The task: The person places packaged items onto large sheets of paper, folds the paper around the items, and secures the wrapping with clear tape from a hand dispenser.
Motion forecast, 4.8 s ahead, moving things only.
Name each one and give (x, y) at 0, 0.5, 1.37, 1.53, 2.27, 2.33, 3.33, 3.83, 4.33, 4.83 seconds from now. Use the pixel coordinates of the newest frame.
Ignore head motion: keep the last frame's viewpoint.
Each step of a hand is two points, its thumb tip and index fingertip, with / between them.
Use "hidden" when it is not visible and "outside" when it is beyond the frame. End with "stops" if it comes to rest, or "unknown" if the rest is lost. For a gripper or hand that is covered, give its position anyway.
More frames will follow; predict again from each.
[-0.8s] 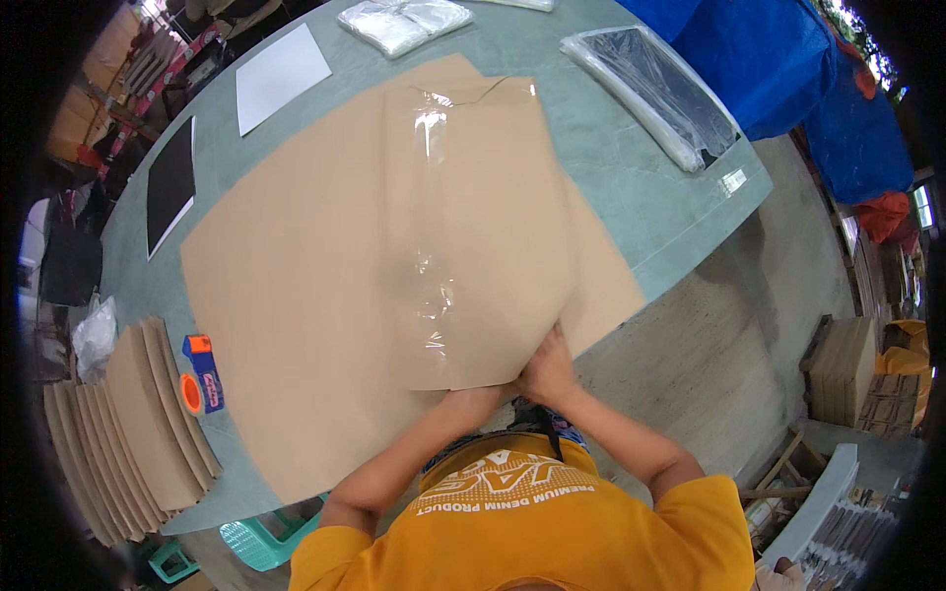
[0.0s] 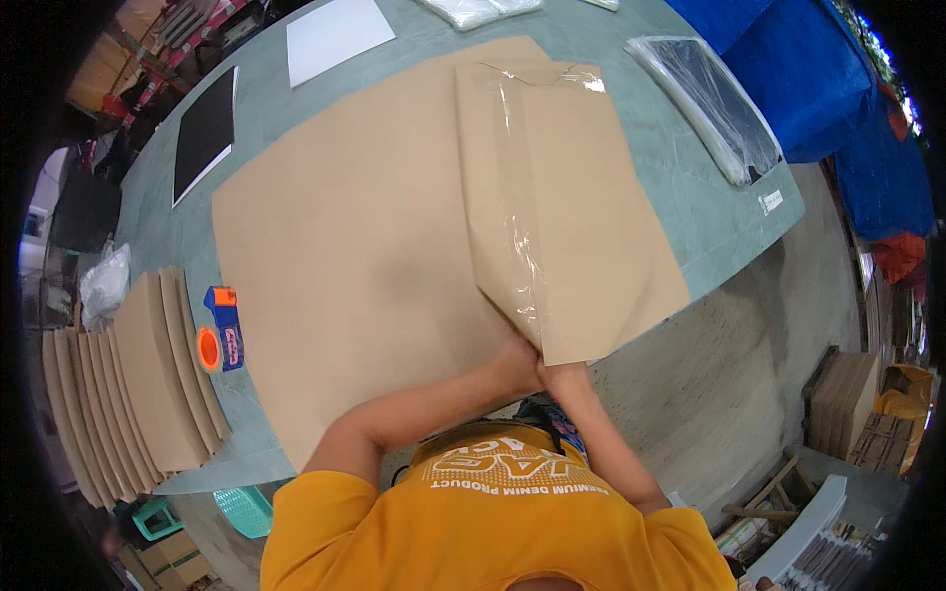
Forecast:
brown paper-wrapped package: (550, 204) (549, 199) (554, 206) (553, 205) (553, 211) (556, 211) (558, 202) (554, 194) stops
blue and orange tape dispenser: (220, 332) (220, 332) (220, 332) (220, 332) (220, 332) (220, 332) (220, 332) (214, 331) (637, 271) (564, 269)
left hand: (570, 363)/(573, 329) (509, 280)/(524, 279) (532, 342)/(562, 306) (521, 340)/(553, 313) (555, 345)/(555, 338) (559, 343)/(558, 338) (585, 265)/(555, 262) (217, 334)/(190, 321) (611, 287)/(628, 259) (560, 279)/(562, 248)
right hand: (539, 349)/(543, 328) (631, 257)/(617, 262) (621, 322)/(608, 268) (586, 329)/(563, 275) (571, 320)/(535, 278) (583, 316)/(548, 277) (576, 290)/(584, 283) (595, 250)/(587, 244) (646, 255)/(631, 241) (630, 244)/(651, 233)

